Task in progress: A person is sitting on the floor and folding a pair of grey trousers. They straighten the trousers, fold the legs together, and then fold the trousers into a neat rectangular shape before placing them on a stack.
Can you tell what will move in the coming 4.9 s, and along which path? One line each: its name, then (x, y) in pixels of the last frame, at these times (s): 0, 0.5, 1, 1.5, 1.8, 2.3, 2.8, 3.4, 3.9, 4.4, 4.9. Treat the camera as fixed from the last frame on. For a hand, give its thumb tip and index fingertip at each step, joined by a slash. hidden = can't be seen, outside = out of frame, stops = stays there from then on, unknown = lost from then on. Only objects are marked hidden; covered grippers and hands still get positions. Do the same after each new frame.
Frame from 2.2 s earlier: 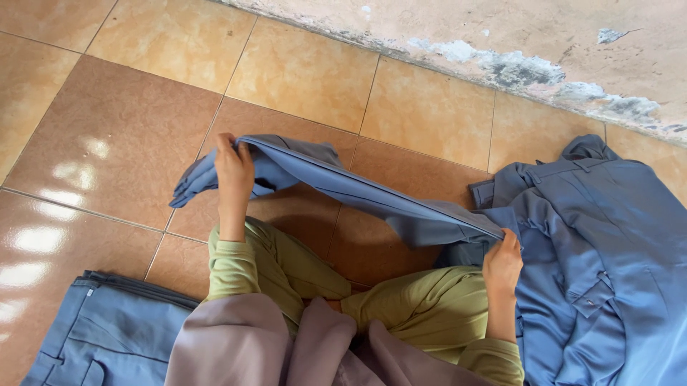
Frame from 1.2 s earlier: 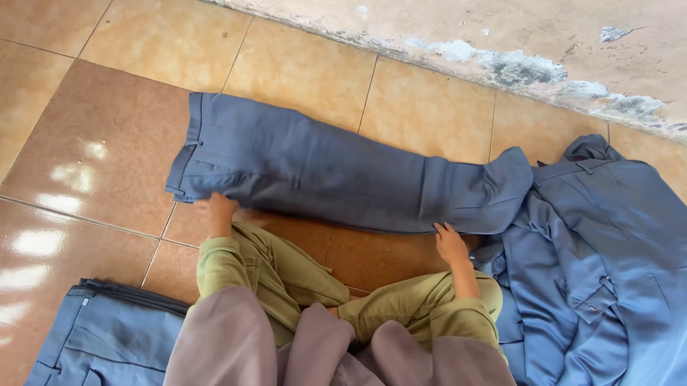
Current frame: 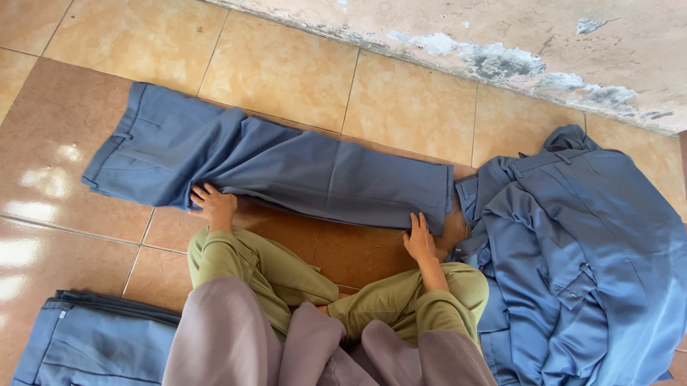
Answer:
blue-grey trousers: (277, 166) (275, 164) (279, 167) (261, 163) (262, 164) (263, 165) (263, 165) (265, 167) (300, 178) (297, 180) (275, 177)
left hand: (221, 198)/(205, 182) (297, 227)/(293, 190) (298, 221)/(293, 190) (258, 203)/(250, 180) (272, 209)/(262, 179) (273, 214)/(268, 181) (274, 213)/(267, 183) (285, 222)/(271, 185) (325, 246)/(328, 211) (341, 246)/(338, 213) (342, 227)/(342, 228)
right hand: (405, 233)/(413, 215) (410, 222)/(412, 218) (422, 233)/(435, 211) (426, 227)/(424, 230) (402, 227)/(416, 233) (419, 226)/(420, 234) (407, 233)/(420, 235) (415, 222)/(423, 225) (499, 212)/(507, 205) (418, 215)/(435, 200) (349, 238)/(348, 235)

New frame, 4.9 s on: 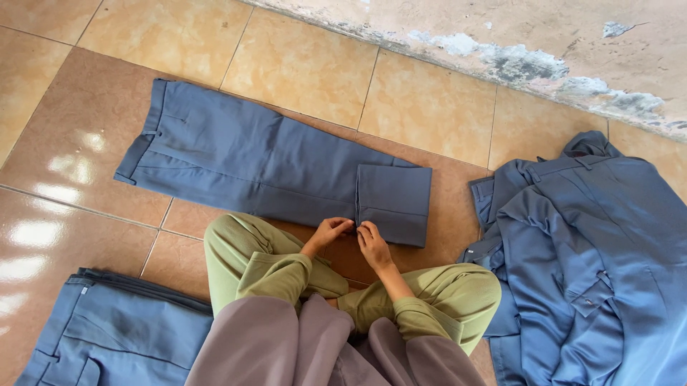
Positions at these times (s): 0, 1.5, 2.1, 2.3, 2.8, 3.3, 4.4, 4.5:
blue-grey trousers: (290, 168) (267, 157) (269, 158) (272, 159) (360, 181) (365, 186) (356, 182) (357, 182)
left hand: (353, 220)/(353, 221) (285, 195)/(266, 175) (293, 202)/(276, 177) (294, 202)/(279, 177) (301, 191)/(296, 177) (313, 210)/(297, 180) (366, 209)/(362, 212) (372, 210)/(367, 209)
right hand: (359, 231)/(358, 228) (378, 226)/(390, 213) (380, 216)/(380, 214) (386, 213)/(388, 210) (495, 213)/(500, 218) (432, 203)/(436, 198) (373, 224)/(374, 221) (371, 224)/(372, 223)

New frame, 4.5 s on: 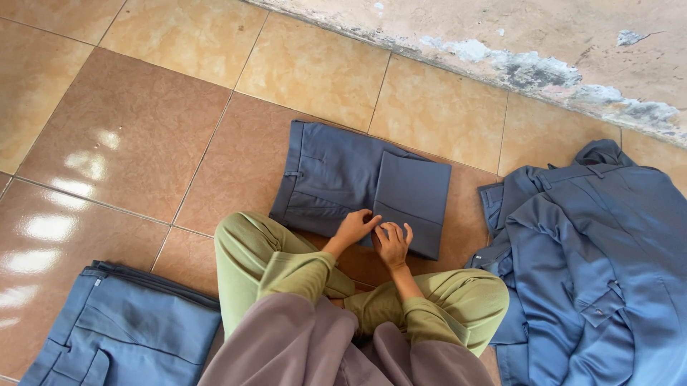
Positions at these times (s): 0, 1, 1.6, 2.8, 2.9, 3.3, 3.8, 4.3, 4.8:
blue-grey trousers: (363, 188) (342, 183) (366, 184) (372, 181) stops
left hand: (378, 216)/(372, 214) (339, 225)/(330, 186) (329, 205)/(341, 183) (338, 225)/(323, 190) (332, 210)/(318, 191) (327, 217)/(314, 205) (330, 211)/(328, 207) (335, 214)/(329, 209) (342, 217)/(330, 212)
right hand: (376, 230)/(377, 228) (394, 238)/(382, 214) (366, 243)/(370, 239) (394, 239)/(409, 232) (398, 238)/(407, 232) (401, 233)/(414, 229) (399, 229)/(407, 223) (393, 234)/(405, 227) (397, 224)/(401, 226)

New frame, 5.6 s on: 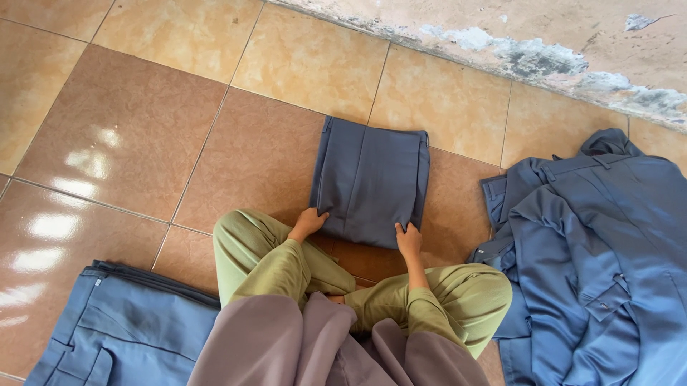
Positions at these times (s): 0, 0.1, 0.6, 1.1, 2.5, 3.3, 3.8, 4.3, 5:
blue-grey trousers: (370, 182) (371, 182) (371, 182) (371, 179) (387, 176) (388, 172) (374, 183) stops
left hand: (328, 212)/(319, 215) (329, 212)/(320, 212) (322, 204)/(313, 202) (314, 207)/(309, 196) (369, 227)/(365, 210) (331, 206)/(324, 197) (323, 203)/(313, 194) (321, 196)/(317, 192) (314, 191)/(314, 192)
right hand: (396, 222)/(406, 223) (397, 222)/(407, 223) (408, 221)/(415, 225) (409, 223)/(426, 220) (331, 217)/(341, 209) (415, 229)/(431, 221) (406, 223)/(423, 218) (418, 217)/(428, 208) (424, 213)/(426, 214)

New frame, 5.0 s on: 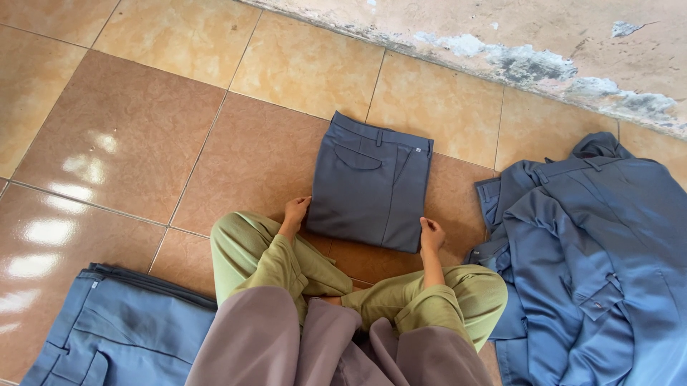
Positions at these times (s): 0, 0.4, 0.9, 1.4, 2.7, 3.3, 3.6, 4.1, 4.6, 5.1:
blue-grey trousers: (370, 184) (371, 184) (372, 186) (372, 187) (369, 197) (368, 197) (369, 197) (372, 193) (370, 196) (369, 208)
left hand: (313, 195)/(312, 197) (311, 194)/(310, 196) (308, 212)/(309, 210) (324, 202)/(307, 206) (309, 194)/(308, 196) (310, 196)/(307, 199) (309, 189)/(308, 198) (315, 195)/(310, 195) (332, 207)/(318, 201) (334, 199)/(320, 203)
right hand: (421, 217)/(424, 218) (419, 221)/(420, 223) (418, 244)/(421, 241) (409, 227)/(423, 227) (426, 225)/(428, 225) (421, 221)/(424, 222) (424, 223)/(429, 225) (419, 225)/(423, 224) (406, 229)/(413, 222) (402, 222)/(413, 223)

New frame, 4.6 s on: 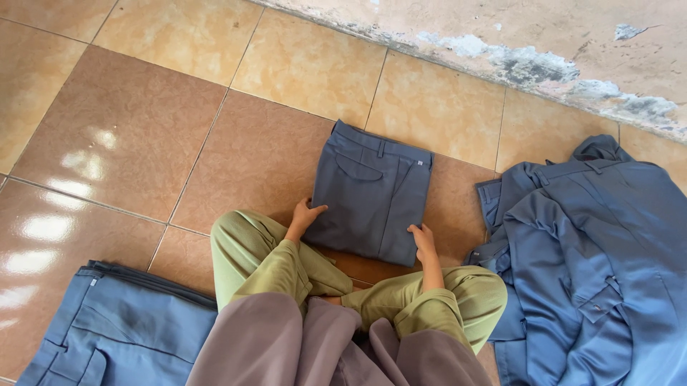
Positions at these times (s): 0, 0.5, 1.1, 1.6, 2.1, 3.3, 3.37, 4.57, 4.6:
blue-grey trousers: (368, 195) (367, 207) (374, 214) (339, 193) (212, 237) (126, 342) (124, 346) (114, 364) (114, 364)
left hand: (330, 205)/(316, 199) (331, 198)/(318, 202) (331, 188)/(329, 189) (262, 195)/(260, 189) (124, 286)/(129, 276) outside outside outside outside
right hand: (403, 228)/(411, 221) (400, 221)/(411, 223) (420, 217)/(424, 214) (403, 200)/(408, 190) (289, 210)/(286, 194) (198, 298)/(202, 281) (196, 301)/(202, 283) (164, 316)/(184, 299) (157, 312)/(180, 294)

